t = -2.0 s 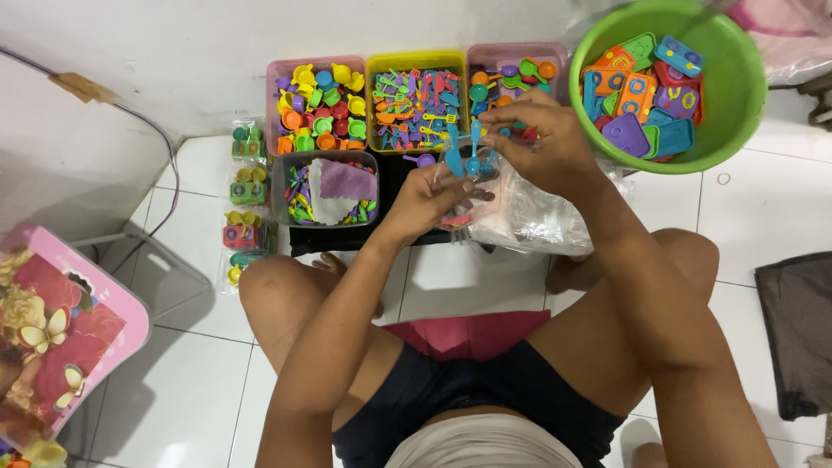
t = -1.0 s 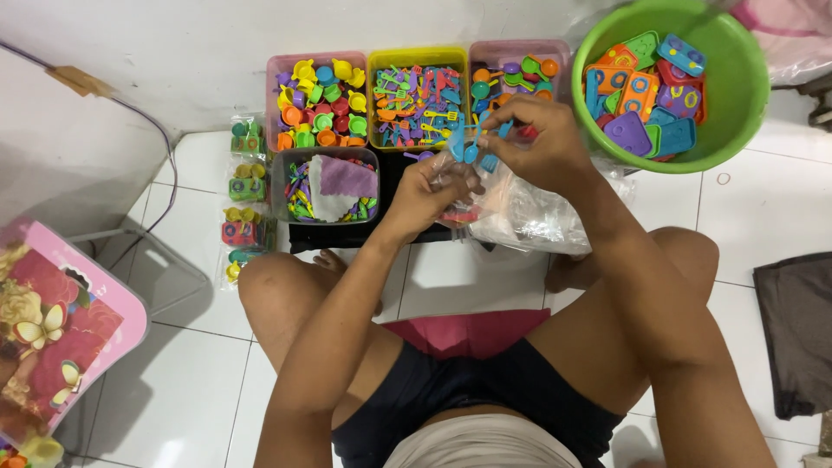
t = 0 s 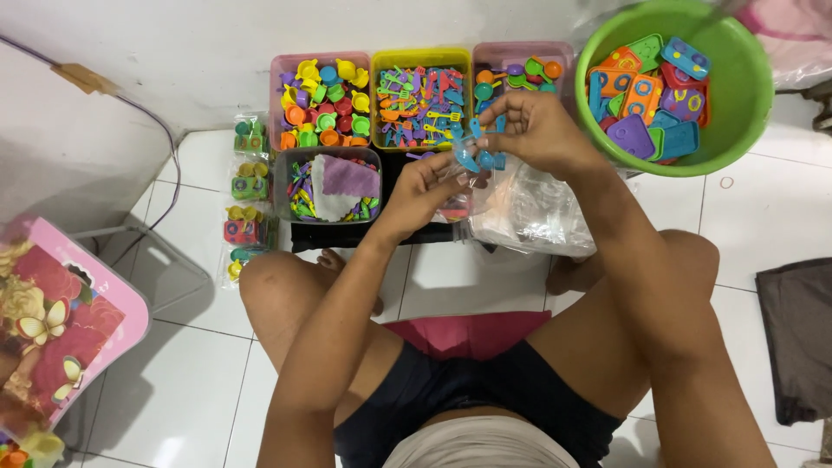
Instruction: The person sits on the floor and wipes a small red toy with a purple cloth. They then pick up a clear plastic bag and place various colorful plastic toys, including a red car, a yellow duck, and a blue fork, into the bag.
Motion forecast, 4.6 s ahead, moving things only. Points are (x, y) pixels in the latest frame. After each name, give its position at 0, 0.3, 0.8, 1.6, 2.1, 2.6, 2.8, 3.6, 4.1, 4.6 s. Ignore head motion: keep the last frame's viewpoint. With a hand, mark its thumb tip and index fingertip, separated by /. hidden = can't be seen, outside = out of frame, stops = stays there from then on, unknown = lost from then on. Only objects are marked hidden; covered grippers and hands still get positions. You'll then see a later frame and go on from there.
clear plastic bag: (462, 175) (456, 168) (447, 157) (444, 154) (452, 133) (474, 139) (472, 139) (453, 110) (463, 114) (477, 112)
bunch of blue toy utensils: (477, 151) (467, 136) (457, 114) (452, 144) (460, 135) (477, 145) (470, 164) (462, 148) (468, 155) (475, 153)
red toy stove: (452, 212) (443, 207) (435, 192) (439, 196) (446, 178) (474, 196) (473, 191) (470, 182) stops
left hand: (471, 180)/(477, 155) (444, 169)/(460, 147) (424, 149)/(450, 133) (421, 150)/(444, 130) (448, 172)/(442, 112) (468, 197)/(486, 167) (470, 187)/(483, 166) (464, 178)/(463, 170) (462, 188)/(477, 167) (458, 178)/(466, 162)
right hand: (484, 144)/(482, 119) (488, 122)/(484, 108) (480, 113)/(480, 96) (472, 135)/(464, 109) (474, 127)/(480, 109) (502, 119)/(499, 94) (497, 129)/(491, 102) (489, 126)/(490, 117) (477, 139)/(483, 130) (485, 130)/(484, 116)

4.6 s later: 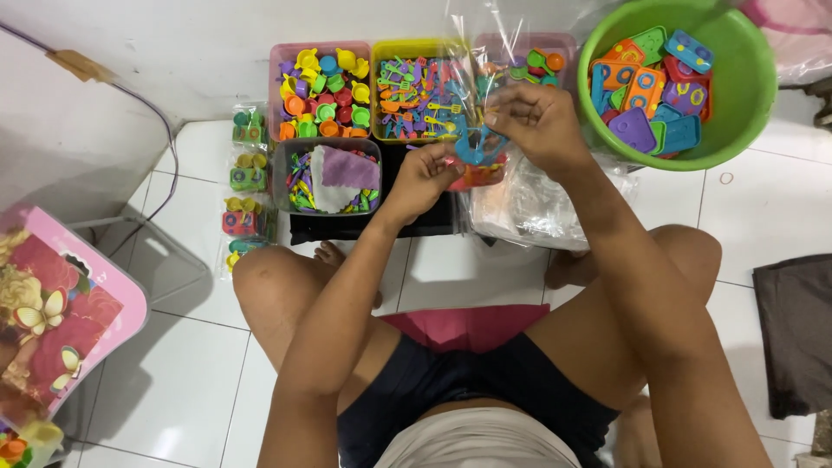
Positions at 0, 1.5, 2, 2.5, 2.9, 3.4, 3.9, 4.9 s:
clear plastic bag: (481, 104) (463, 116) (458, 109) (450, 119) (427, 131) (428, 130) (433, 116) (437, 120)
bunch of blue toy utensils: (478, 146) (458, 154) (456, 135) (453, 134) (440, 153) (444, 151) (450, 146) (447, 139)
red toy stove: (476, 172) (467, 163) (468, 154) (461, 157) (451, 161) (454, 156) (459, 150) (458, 147)
left hand: (461, 172)/(469, 155) (477, 175)/(456, 131) (433, 135)/(446, 143) (440, 140)/(441, 144) (423, 124)/(427, 129) (427, 115)/(442, 125) (431, 121)/(422, 110) (424, 121)/(421, 121)
right hand: (488, 123)/(488, 108) (482, 128)/(486, 112) (481, 137)/(485, 98) (483, 154)/(475, 99) (473, 158)/(463, 111) (479, 147)/(467, 115) (479, 138)/(472, 103) (465, 156)/(464, 95)

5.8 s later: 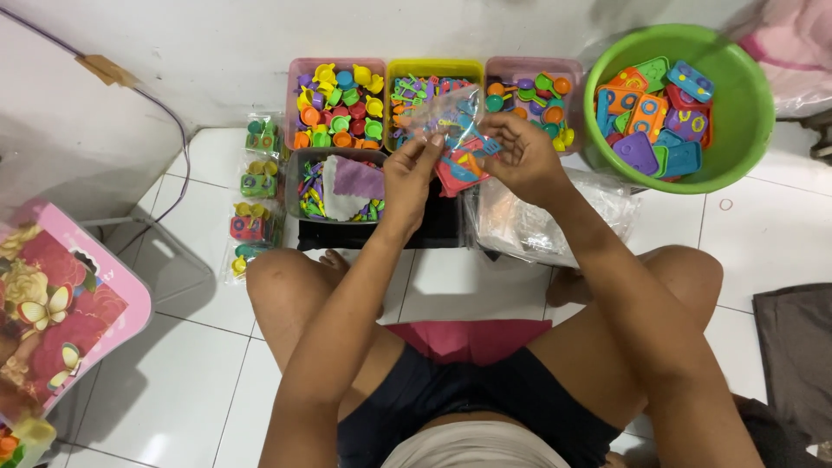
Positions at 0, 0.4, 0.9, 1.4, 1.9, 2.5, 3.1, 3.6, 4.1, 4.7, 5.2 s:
clear plastic bag: (452, 134) (478, 130) (475, 134) (469, 137) (473, 133) (486, 131) (489, 134) (482, 137) (442, 127) (385, 126) (388, 114)
red toy stove: (465, 166) (472, 159) (470, 159) (467, 164) (473, 163) (475, 159) (478, 162) (484, 170) (447, 188) (401, 175) (400, 167)
left hand: (443, 137)/(446, 142) (480, 176)/(453, 125) (462, 164)/(454, 130) (441, 146)/(445, 138) (450, 147)/(448, 144) (475, 173)/(456, 127) (472, 177)/(461, 135) (487, 179)/(482, 141) (475, 175)/(439, 129) (365, 119)/(379, 101) (371, 111)/(384, 95)
right hand: (476, 164)/(482, 118) (486, 135)/(497, 127) (492, 142)/(495, 119) (488, 161)/(492, 129) (496, 139)/(500, 120) (502, 128)/(505, 118) (503, 126)/(510, 120) (493, 138)/(497, 127) (455, 160)/(439, 133) (459, 159)/(457, 157) (431, 173)/(425, 154)

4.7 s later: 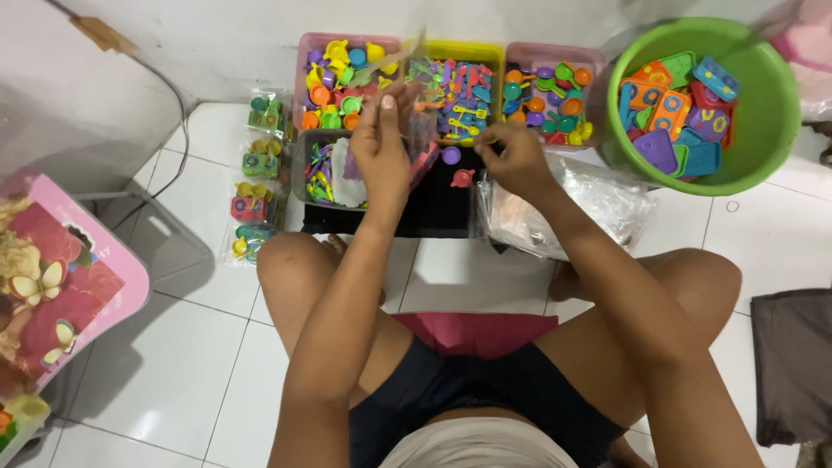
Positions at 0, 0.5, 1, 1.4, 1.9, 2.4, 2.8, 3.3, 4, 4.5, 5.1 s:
clear plastic bag: (410, 110) (414, 98) (420, 95) (427, 102) (461, 120) (524, 147) (520, 142) (506, 156) (502, 152) (526, 139) (535, 127)
red toy stove: (424, 164) (424, 155) (416, 145) (426, 162) (449, 180) (474, 210) (482, 194) (481, 199) (479, 192) (508, 189) (518, 185)
purple toy pan: (451, 155) (451, 155) (451, 155) (487, 136) (537, 110) (651, 84) (622, 84) (572, 109) (544, 127) (587, 104) (588, 125)
left hand: (389, 103)/(405, 83) (396, 93)/(411, 77) (397, 94)/(416, 80) (409, 98)/(427, 83) (443, 103)/(465, 94) (509, 129)/(528, 130) (499, 134)/(518, 131) (500, 139)/(517, 138) (496, 132)/(512, 126) (512, 169)/(529, 153) (520, 179)/(530, 155)
right hand: (480, 147)/(478, 146) (446, 161)/(440, 140) (467, 162)/(466, 159) (432, 181)/(418, 163) (539, 98)/(537, 82) (595, 77)/(596, 64) (560, 95)/(563, 73) (524, 130)/(529, 106) (524, 124)/(529, 108) (552, 98)/(555, 88) (549, 97)/(549, 97)

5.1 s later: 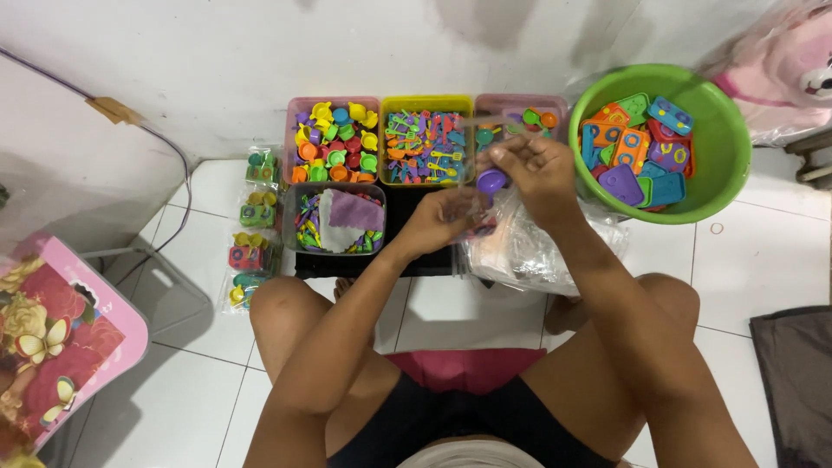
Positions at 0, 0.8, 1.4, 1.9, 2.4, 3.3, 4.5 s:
clear plastic bag: (486, 175) (477, 186) (474, 171) (466, 149) (455, 133) (445, 129) (446, 121)
bunch of blue toy utensils: hidden (464, 206) (462, 202) (455, 197) (453, 194) (454, 185) hidden
red toy stove: (478, 226) (472, 223) (472, 217) (469, 213) (468, 210) (468, 203) (463, 196)
purple toy pan: (491, 182) (486, 183) (487, 180) (483, 183) (480, 188) (481, 175) (461, 165)
left hand: (480, 221)/(487, 199) (463, 210)/(471, 191) (470, 219)/(480, 191) (466, 217)/(470, 189) (461, 208)/(466, 178) (450, 188)/(457, 168) (443, 191)/(449, 156)
right hand: (492, 150)/(494, 150) (485, 149)/(484, 149) (484, 161)/(489, 155) (479, 165)/(480, 156) (477, 169)/(478, 152) (484, 162)/(483, 150) (482, 169)/(486, 154)

